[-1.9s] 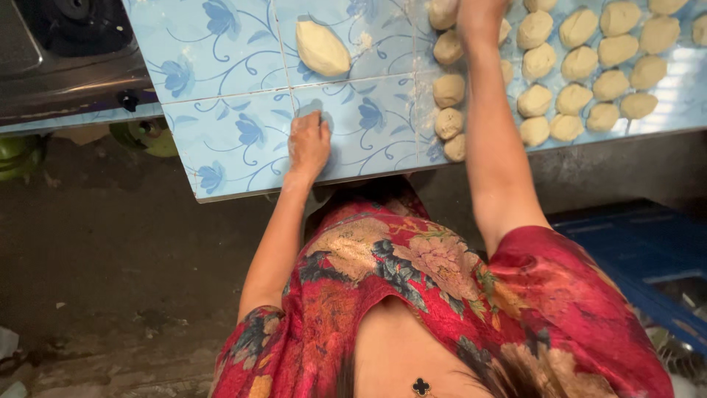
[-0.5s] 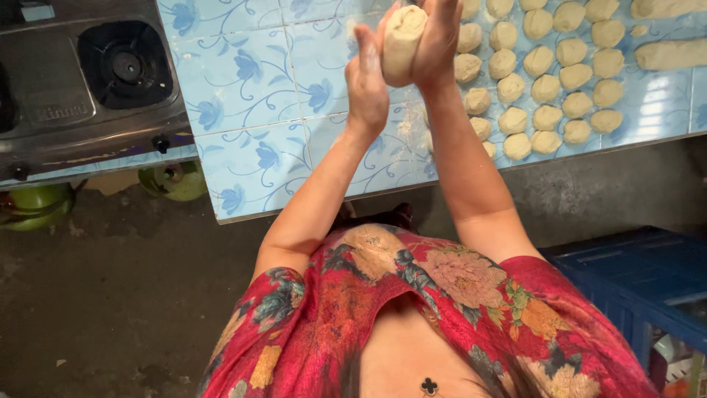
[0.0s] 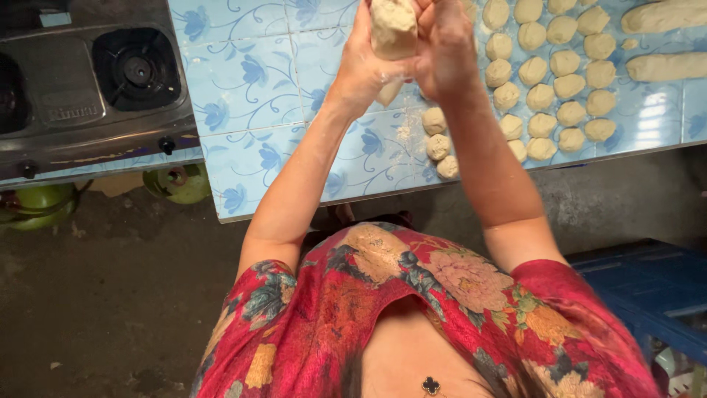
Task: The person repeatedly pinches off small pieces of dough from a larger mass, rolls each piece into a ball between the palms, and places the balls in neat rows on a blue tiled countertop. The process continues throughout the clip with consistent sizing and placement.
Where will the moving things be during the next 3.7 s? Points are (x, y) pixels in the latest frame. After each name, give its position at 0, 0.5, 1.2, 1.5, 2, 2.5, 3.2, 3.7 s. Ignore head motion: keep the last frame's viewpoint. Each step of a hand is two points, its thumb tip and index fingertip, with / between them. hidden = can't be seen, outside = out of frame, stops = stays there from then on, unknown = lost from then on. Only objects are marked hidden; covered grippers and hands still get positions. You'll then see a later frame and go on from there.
oval dough lump: (392, 39) (384, 117) (366, 132) (357, 114) (377, 69) (371, 110) (344, 107) (349, 65)
dough ball: hidden hidden outside outside hidden hidden (404, 15) (404, 15)
left hand: (416, 63)/(395, 4) (411, 100)/(412, 92) (382, 119)/(379, 116) (345, 78)/(365, 85) (350, 62)/(376, 26) (388, 93)/(396, 101) (353, 100)/(362, 99) (332, 32)/(354, 19)
right hand: outside/(402, 12) (391, 86)/(375, 61) outside/(433, 3) (400, 0)/outside (384, 89)/(394, 50) (391, 112)/(374, 83) (382, 110)/(389, 106) (354, 72)/(367, 33)

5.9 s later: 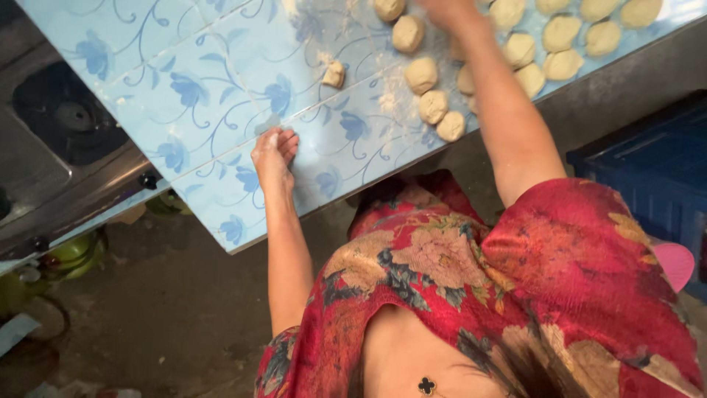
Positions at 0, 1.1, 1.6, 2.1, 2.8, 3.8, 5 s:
small dough scrap: (334, 75) (334, 75) (334, 75) (368, 81) outside outside hidden
long dough log: hidden hidden hidden hidden outside outside (236, 106)
left hand: (275, 138)/(282, 134) (288, 136)/(295, 132) (290, 127)/(297, 125) (304, 118)/(310, 116) (420, 66)/(423, 65) outside (211, 135)/(201, 121)

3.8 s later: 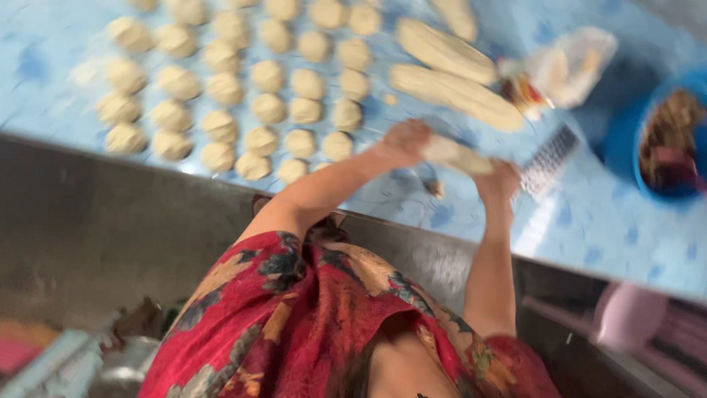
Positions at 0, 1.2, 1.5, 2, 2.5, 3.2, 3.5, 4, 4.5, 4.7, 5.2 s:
long dough log: (456, 157) (148, 9) (153, 23) (133, 65) (112, 39) (111, 41) (83, 27) (78, 48) (80, 51) (82, 47) (84, 22)
dough ball: hidden hidden hidden hidden hidden hidden hidden hidden (241, 32) (169, 20) (169, 20)
left hand: (428, 143)/(434, 131) (94, 3)/outside outside (143, 92)/(140, 57) (191, 74)/(186, 43) (137, 16)/outside (129, 39)/(147, 5) (133, 67)/(137, 59) (113, 53)/(128, 48) (104, 35)/(120, 24) outside
right hand: (472, 166)/(486, 163) (201, 46)/(203, 25) (187, 4)/outside (161, 96)/(173, 75) (229, 61)/(243, 56) outside (116, 6)/outside (131, 40)/(131, 27) (273, 33)/(285, 45) (208, 33)/(245, 40) (106, 8)/outside

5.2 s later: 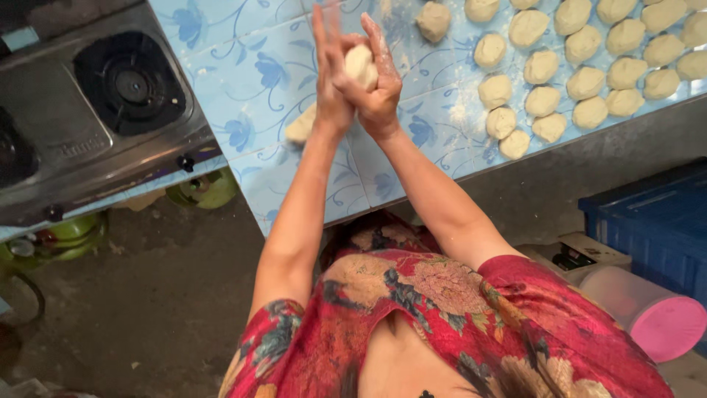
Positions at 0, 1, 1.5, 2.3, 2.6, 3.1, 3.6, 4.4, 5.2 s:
long dough log: (337, 97) (349, 130) (347, 123) (372, 92) (374, 83) (374, 129) (369, 146) (403, 103) (387, 133)
dough ball: hidden hidden (453, 40) (454, 59) stops
dough ball: hidden hidden hidden hidden hidden hidden (447, 47) (485, 84) (485, 84)
left hand: (336, 63)/(334, 22) (379, 123)/(379, 104) (369, 117)/(370, 103) (351, 65)/(355, 31) (402, 99)/(373, 31) (395, 126)/(398, 99) (389, 140)/(393, 127) (372, 88)/(392, 57) (404, 118)/(408, 73)
right hand: (355, 65)/(374, 15) (364, 100)/(360, 79) (430, 39)/(462, 18) (366, 67)/(393, 34) (400, 35)/(376, 17) (380, 96)/(371, 77) (436, 47)/(455, 37) (420, 94)/(421, 51) (413, 114)/(374, 104)

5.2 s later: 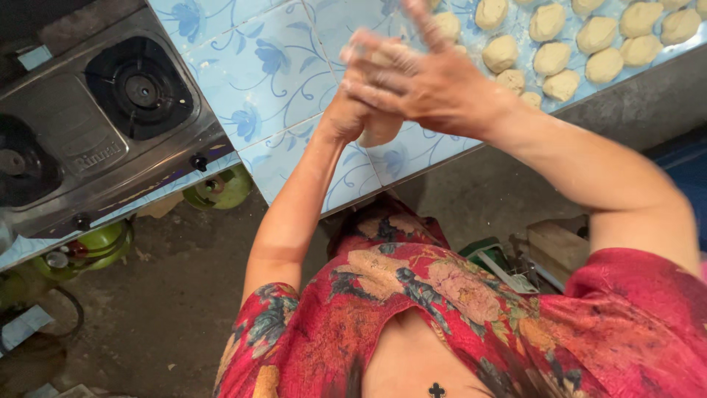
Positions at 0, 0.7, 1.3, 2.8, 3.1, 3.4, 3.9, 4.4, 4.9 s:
long dough log: (379, 111) (391, 125) (382, 123) (395, 136) (379, 144) (409, 166) (363, 111) (362, 118) (355, 128)
dough ball: hidden (498, 27) (475, 76) hidden (519, 52) stops
dough ball: hidden hidden hidden hidden hidden (485, 27) (542, 69) (547, 66) (558, 57)
left hand: (397, 95)/(400, 48) (411, 130)/(416, 111) (388, 122)/(392, 109) (420, 130)/(427, 80) (404, 129)/(408, 115) (432, 157)/(439, 143) (369, 106)/(376, 93) (367, 112)/(373, 101) (363, 117)/(366, 107)
right hand: (404, 88)/(361, 79) (478, 27)/(501, 21) (454, 79)/(487, 55) (409, 93)/(387, 75) (405, 94)/(412, 86) (436, 44)/(455, 15) (481, 93)/(503, 84) (474, 108)/(502, 89) (474, 99)/(498, 79)

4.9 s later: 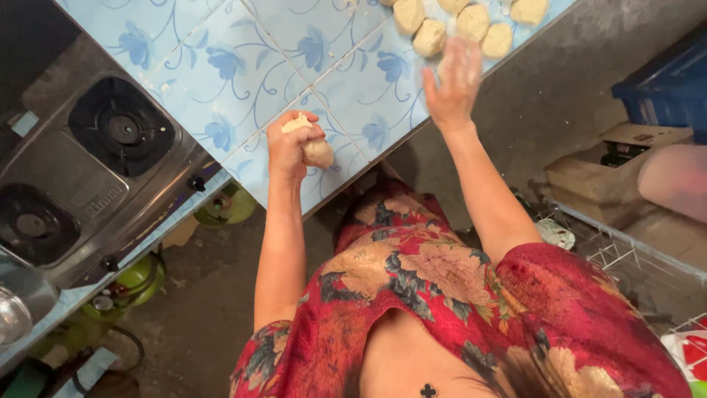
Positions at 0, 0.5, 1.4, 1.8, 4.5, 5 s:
long dough log: (308, 139) (299, 149) (282, 147) (267, 74) (233, 246) (228, 262)
dough ball: (445, 69) (431, 97) stops
left hand: (312, 127)/(312, 115) (300, 137)/(300, 127) (283, 142)/(277, 125) (203, 100)/(249, 17) (227, 244)/(221, 220) (219, 261)/(215, 238)
right hand: (424, 66)/(442, 40) (394, 35)/outside outside (273, 30)/outside unknown

